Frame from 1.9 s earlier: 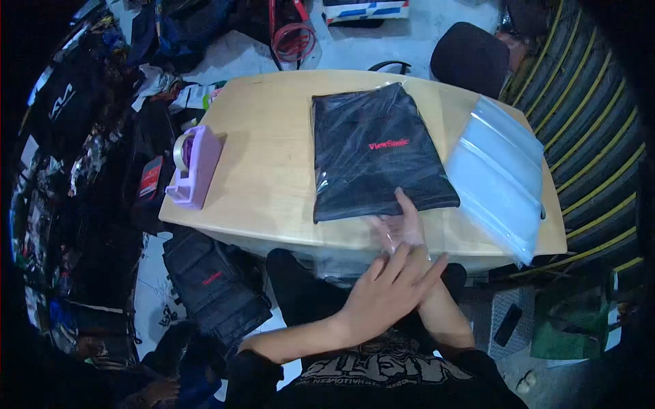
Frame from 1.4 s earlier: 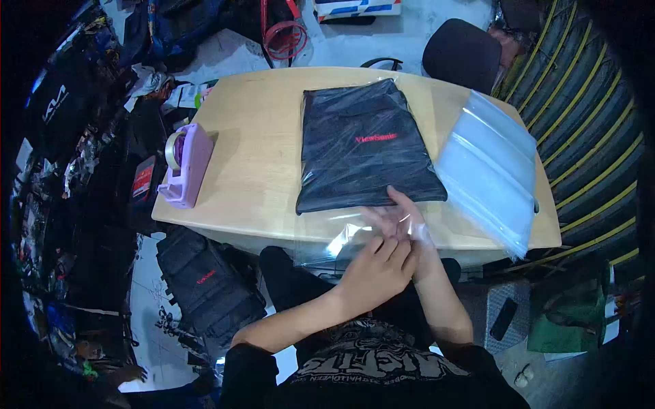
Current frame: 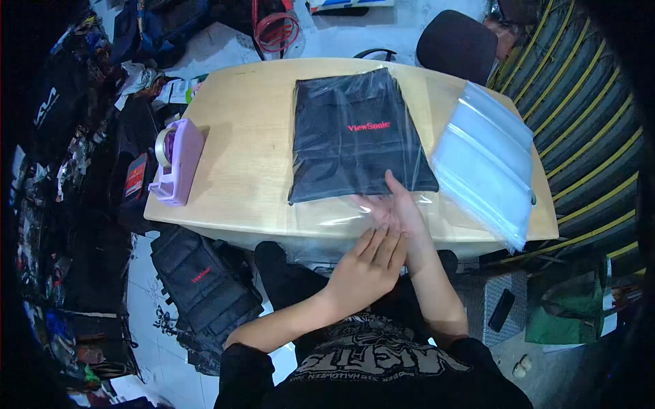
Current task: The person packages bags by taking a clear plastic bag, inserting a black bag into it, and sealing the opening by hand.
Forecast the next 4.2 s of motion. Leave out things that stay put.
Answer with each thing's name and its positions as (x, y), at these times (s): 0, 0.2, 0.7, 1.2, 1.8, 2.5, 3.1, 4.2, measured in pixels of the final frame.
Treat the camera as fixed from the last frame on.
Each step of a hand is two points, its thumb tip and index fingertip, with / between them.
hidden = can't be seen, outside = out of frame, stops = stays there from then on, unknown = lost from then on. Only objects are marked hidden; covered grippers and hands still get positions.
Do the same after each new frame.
black ViewSonic bag in clear plastic bag: (357, 151) (361, 156) (365, 162) (373, 167) (374, 168) (377, 87) (387, 74) (391, 71)
left hand: (388, 262)/(400, 238) (387, 261)/(398, 236) (397, 279)/(398, 257) (298, 209)/(285, 199) (310, 215)/(293, 186) outside outside unknown
right hand: (388, 168)/(362, 175) (402, 186)/(371, 199) (410, 220)/(381, 221) (459, 266)/(447, 268) (445, 217)/(451, 187) (520, 13)/outside unknown

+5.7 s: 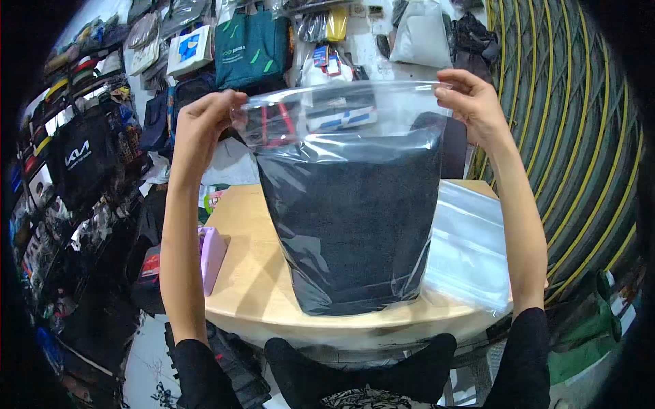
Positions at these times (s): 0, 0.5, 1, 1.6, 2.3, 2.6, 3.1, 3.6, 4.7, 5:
left hand: (233, 100)/(241, 93) (241, 104)/(243, 95) (231, 108)/(236, 98) (222, 119)/(232, 116) (248, 117)/(251, 105) (246, 100)/(253, 98) (254, 104)/(259, 102) (236, 99)/(244, 87) (235, 98)/(241, 86) (237, 103)/(243, 98)
right hand: (438, 92)/(435, 76) (443, 85)/(439, 69) (457, 96)/(448, 88) (460, 108)/(452, 102) (456, 111)/(455, 99) (456, 109)/(453, 97) (454, 93)/(445, 76) (464, 89)/(451, 78) (445, 88)/(440, 75) (449, 79)/(442, 74)

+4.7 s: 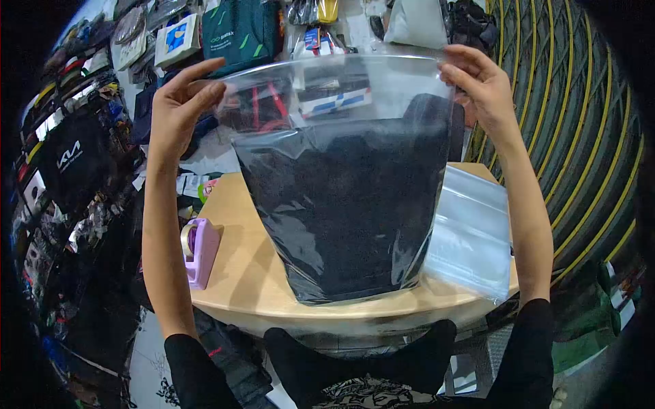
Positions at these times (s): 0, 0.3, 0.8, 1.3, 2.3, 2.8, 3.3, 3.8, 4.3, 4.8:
left hand: (214, 83)/(223, 70) (217, 89)/(224, 82) (217, 88)/(220, 81) (212, 91)/(216, 89) (215, 108)/(217, 92) (212, 120)/(223, 104) (220, 116)/(227, 106) (222, 111)/(226, 97) (231, 135)/(234, 124) (234, 121)/(236, 111)
right hand: (447, 66)/(440, 52) (451, 57)/(442, 52) (458, 66)/(447, 55) (462, 62)/(447, 52) (470, 86)/(460, 77) (483, 104)/(466, 94) (466, 104)/(462, 90) (466, 95)/(457, 81) (468, 120)/(455, 107) (464, 105)/(454, 90)

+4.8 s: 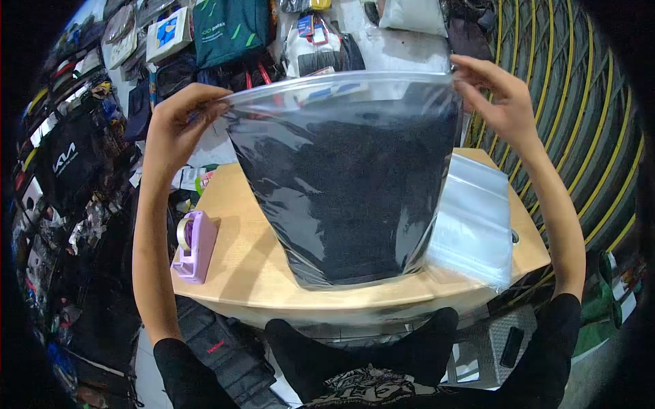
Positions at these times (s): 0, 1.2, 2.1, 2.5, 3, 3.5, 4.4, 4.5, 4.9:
black ViewSonic bag in clear plastic bag: (347, 182) (353, 190) (354, 197) (351, 196) (345, 195) (342, 196) (349, 281) (351, 283) (358, 285)
left hand: (223, 110)/(225, 99) (211, 153)/(244, 123) (236, 143)/(236, 132) (250, 149)/(240, 120) (253, 147)/(248, 121) (240, 148)/(244, 121) (292, 223)/(290, 215) (295, 222)/(293, 207) (308, 240)/(328, 225)
right hand: (464, 86)/(454, 71) (476, 124)/(469, 112) (469, 142)/(464, 135) (468, 134)/(465, 136) (453, 116)/(435, 107) (442, 119)/(432, 109) (381, 206)/(378, 208) (382, 210)/(380, 213) (385, 210)/(385, 204)

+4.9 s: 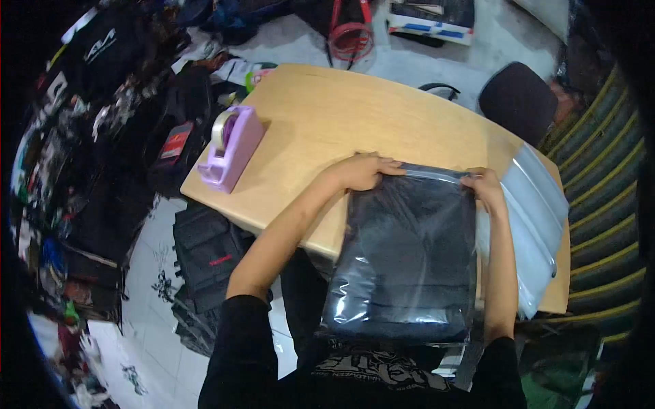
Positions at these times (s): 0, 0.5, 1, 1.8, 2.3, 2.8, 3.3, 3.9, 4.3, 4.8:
black ViewSonic bag in clear plastic bag: (407, 251) (414, 250) (427, 225) (431, 231) (433, 231) (434, 234) (430, 232) (430, 234) (430, 231) (434, 236)
purple tape dispenser: (231, 148) (231, 148) (229, 148) (263, 138) stops
left hand: (376, 180)/(404, 172) (396, 183)/(401, 169) (396, 176)/(395, 159) (396, 182)/(397, 160) (395, 181)/(397, 158) (397, 180)/(397, 158) (400, 184)/(396, 160) (400, 179)/(397, 160) (395, 179)/(395, 159) (395, 175)/(399, 158)
right hand: (465, 181)/(465, 174) (241, 171)/(241, 159) (212, 181)/(220, 137) (278, 133)/(287, 137) (274, 127)/(290, 121) (281, 128)/(289, 130) (294, 133)/(305, 128) (301, 137)/(306, 145) (297, 149)/(303, 156) (408, 121)/(409, 129)

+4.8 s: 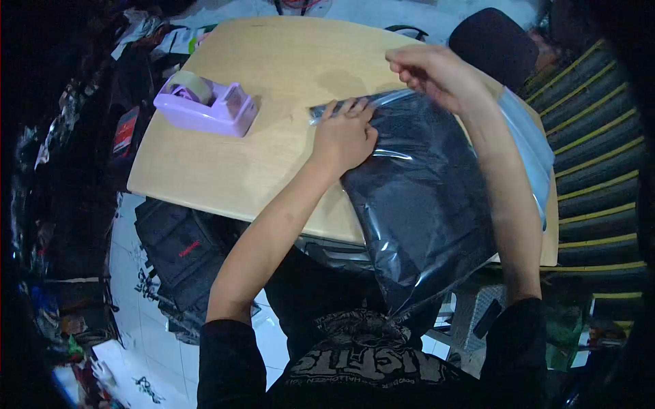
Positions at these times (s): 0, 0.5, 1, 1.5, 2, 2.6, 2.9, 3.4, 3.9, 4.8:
black ViewSonic bag in clear plastic bag: (422, 194) (413, 194) (410, 196) (403, 196) (404, 199) (407, 199) (410, 199) (419, 196) (421, 200) (429, 209)
left hand: (368, 124)/(371, 103) (366, 127)/(370, 106) (373, 100)/(385, 88) (379, 118)/(392, 102) (383, 123)/(394, 105) (378, 123)/(393, 103) (377, 121)/(391, 102) (381, 108)/(393, 93) (381, 94)/(381, 80) (416, 112)/(416, 99)
right hand: (383, 58)/(384, 67) (390, 98)/(391, 99) (390, 103)/(391, 107) (395, 113)/(406, 121) (403, 123)/(408, 129) (405, 123)/(404, 115) (404, 131)/(398, 115) (445, 127)/(440, 112) (515, 224)/(513, 212) (492, 282)/(487, 271)

